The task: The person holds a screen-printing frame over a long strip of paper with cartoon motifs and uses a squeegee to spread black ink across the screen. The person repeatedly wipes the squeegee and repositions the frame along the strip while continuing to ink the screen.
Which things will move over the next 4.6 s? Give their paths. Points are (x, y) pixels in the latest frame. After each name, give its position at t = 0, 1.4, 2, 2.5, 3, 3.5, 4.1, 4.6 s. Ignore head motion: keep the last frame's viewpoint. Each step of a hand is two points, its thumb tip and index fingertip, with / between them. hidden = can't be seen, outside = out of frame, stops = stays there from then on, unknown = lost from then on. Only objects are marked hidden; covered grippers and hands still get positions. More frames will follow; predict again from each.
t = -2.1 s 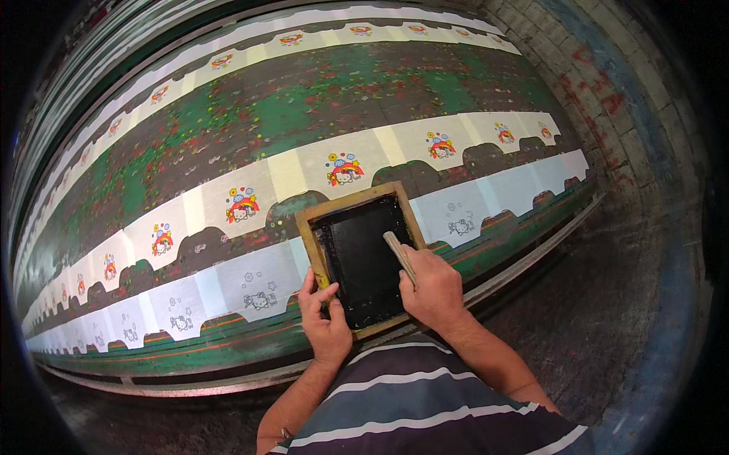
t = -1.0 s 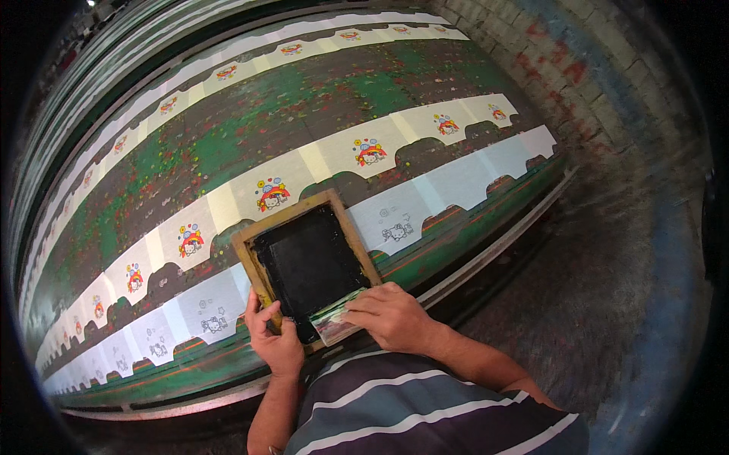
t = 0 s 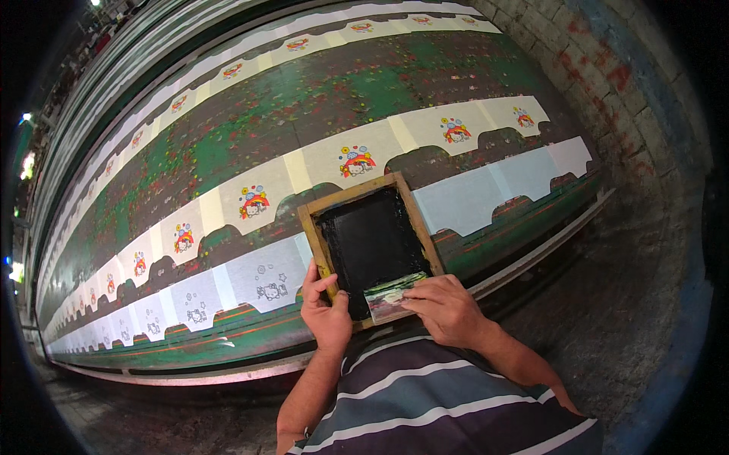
wooden screen-printing frame: (371, 250) (372, 253) (372, 252) (369, 252) (363, 248) (380, 242) (466, 213) (464, 215)
paint-stained squeegee: (396, 299) (413, 257) (404, 240) (392, 287) (398, 296) (413, 290) (498, 251) (495, 248)
left hand: (342, 292)/(335, 277) (347, 294)/(342, 279) (346, 295)/(341, 280) (339, 294)/(333, 280) (333, 293)/(327, 278) (347, 293)/(346, 280) (441, 253)/(443, 239) (439, 253)/(438, 240)
right hand: (420, 312)/(406, 302) (430, 275)/(425, 256) (409, 257)/(408, 234) (416, 291)/(400, 279) (412, 302)/(397, 291) (437, 302)/(421, 290) (518, 258)/(508, 250) (513, 249)/(500, 241)

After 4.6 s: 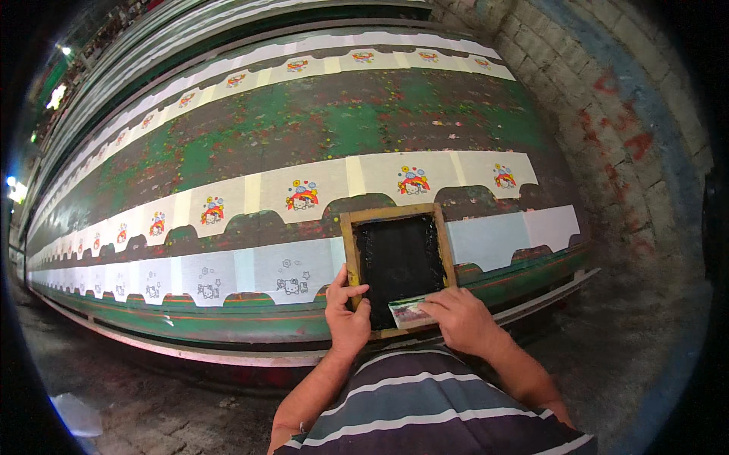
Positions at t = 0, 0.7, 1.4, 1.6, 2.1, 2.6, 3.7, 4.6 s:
wooden screen-printing frame: (400, 270) (398, 271) (401, 271) (400, 271) (398, 273) (397, 269) (487, 252) (487, 253)
paint-stained squeegee: (417, 312) (407, 300) (415, 309) (404, 269) (394, 238) (404, 314) (504, 292) (503, 292)
left hand: (365, 301)/(364, 288) (365, 301)/(364, 285) (367, 302)/(367, 288) (366, 302)/(365, 288) (363, 303)/(362, 284) (363, 303)/(358, 281) (457, 286)/(463, 271) (459, 286)/(461, 271)
right hand: (437, 318)/(424, 306) (431, 308)/(416, 296) (440, 307)/(425, 301) (431, 269)/(416, 261) (418, 244)/(399, 234) (421, 320)/(406, 309) (519, 303)/(516, 293) (516, 299)/(506, 291)

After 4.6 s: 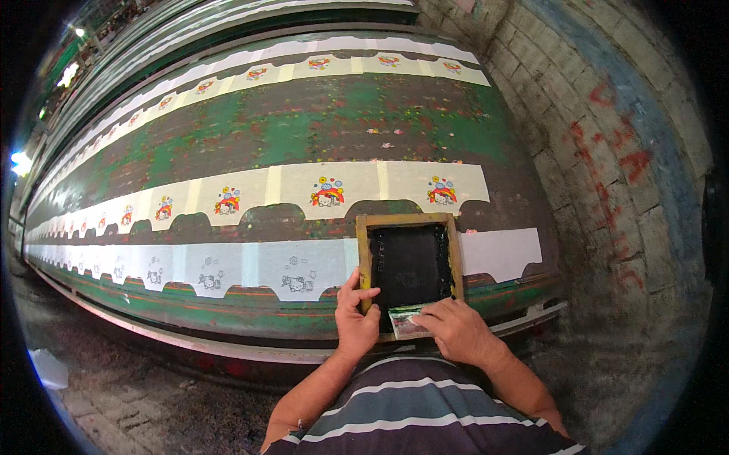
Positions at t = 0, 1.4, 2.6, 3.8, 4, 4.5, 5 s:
wooden screen-printing frame: (410, 275) (406, 271) (500, 263) (496, 265) (498, 265) (502, 263) (570, 248)
paint-stained squeegee: (416, 321) (411, 322) (512, 306) (508, 283) (510, 302) (512, 309) (576, 285)
left hand: (374, 306)/(374, 291) (367, 306)/(370, 289) (470, 292)/(476, 277) (468, 288)/(466, 270) (469, 290)/(468, 270) (477, 293)/(485, 277) (551, 271)/(557, 257)
right hand: (432, 331)/(419, 320) (425, 337)/(415, 323) (522, 314)/(515, 304) (521, 289)/(508, 279) (520, 310)/(510, 299) (534, 294)/(533, 279) (597, 279)/(587, 269)

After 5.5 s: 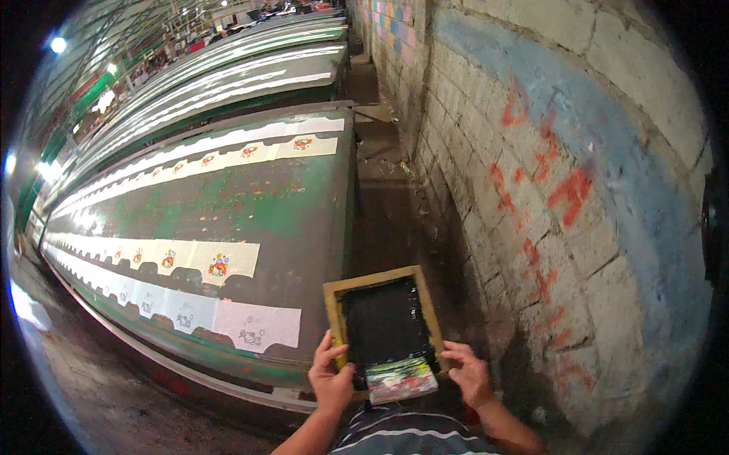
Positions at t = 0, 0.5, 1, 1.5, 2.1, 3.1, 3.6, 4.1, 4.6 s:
wooden screen-printing frame: (385, 330) (349, 275) (372, 194) (353, 126) (320, 99) (328, 111) (329, 125) (304, 117) (316, 130)
paint-stained squeegee: (401, 381) (386, 312) (401, 217) (385, 142) (347, 104) (344, 100) (338, 110) (310, 109) (317, 116)
left hand: (350, 365)/(347, 348) (334, 320)/(319, 306) (359, 230)/(324, 218) (352, 150)/(322, 146) (327, 112)/(305, 114) (353, 112)/(347, 123) (355, 121)/(356, 130) (335, 113)/(335, 112) (339, 124)/(336, 124)
right hand: (447, 374)/(442, 354) (423, 291)/(410, 277) (431, 195)/(420, 186) (406, 97)/(396, 87) (368, 62)/(363, 45) (321, 94)/(315, 102) (313, 110)/(308, 119) (283, 112)/(276, 123) (295, 119)/(289, 130)

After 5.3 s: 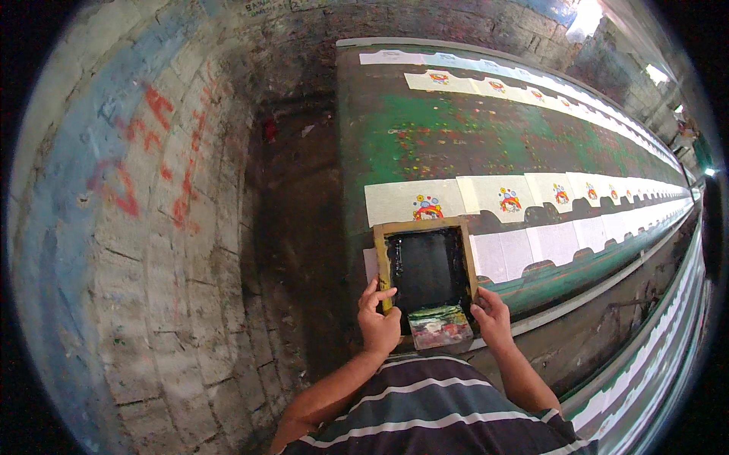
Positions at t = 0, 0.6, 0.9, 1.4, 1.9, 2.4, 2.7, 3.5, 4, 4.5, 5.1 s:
wooden screen-printing frame: (427, 280) (420, 277) (418, 277) (420, 279) (425, 279) (424, 280) (424, 280) (433, 275) (499, 264) stops
paint-stained squeegee: (440, 328) (432, 319) (431, 316) (431, 311) (435, 309) (422, 239) (424, 258) (444, 319) (513, 304) stops
left hand: (393, 309)/(392, 292) (378, 298)/(370, 281) (375, 296)/(364, 276) (378, 297)/(371, 278) (382, 297)/(378, 279) (382, 296)/(377, 278) (382, 298)/(377, 280) (398, 307)/(400, 290) (470, 294)/(472, 279) stops
right hand: (471, 308)/(476, 288) (449, 335)/(434, 319) (456, 323)/(439, 310) (449, 324)/(433, 311) (459, 314)/(442, 304) (443, 247)/(429, 236) (450, 262)/(427, 254) (468, 330)/(459, 316) (528, 313)/(525, 303) (531, 309)/(524, 300) (526, 308)/(509, 298)

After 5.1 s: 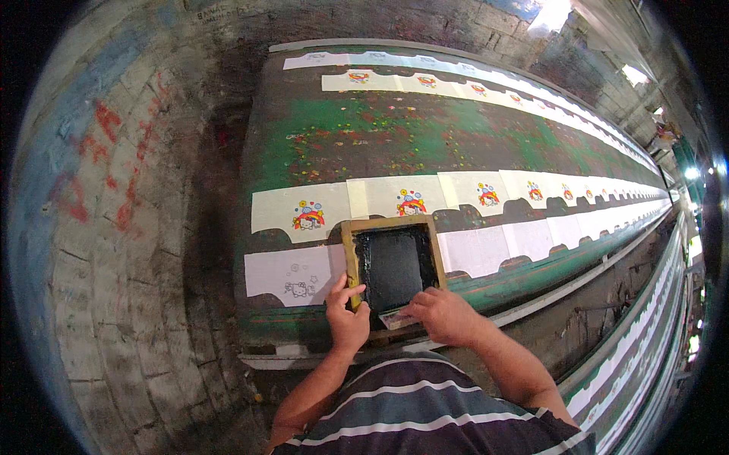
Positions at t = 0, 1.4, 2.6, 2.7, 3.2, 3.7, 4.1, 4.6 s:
wooden screen-printing frame: (394, 274) (391, 276) (471, 259) (471, 260) (473, 263) (474, 264) (470, 263) (470, 258)
paint-stained squeegee: (402, 317) (397, 315) (491, 297) (490, 299) (481, 271) (472, 229) (479, 278) (490, 296)
left hand: (362, 305)/(362, 288) (360, 303)/(354, 282) (444, 289)/(446, 276) (443, 290)/(446, 276) (443, 288)/(445, 273) (444, 286)/(444, 269) (442, 287)/(443, 270) (444, 291)/(448, 273)
right hand: (425, 325)/(403, 313) (415, 325)/(396, 311) (506, 306)/(500, 296) (503, 309)/(496, 298) (502, 272)/(486, 268) (488, 237)/(471, 228) (494, 285)/(479, 275) (503, 306)/(496, 295)

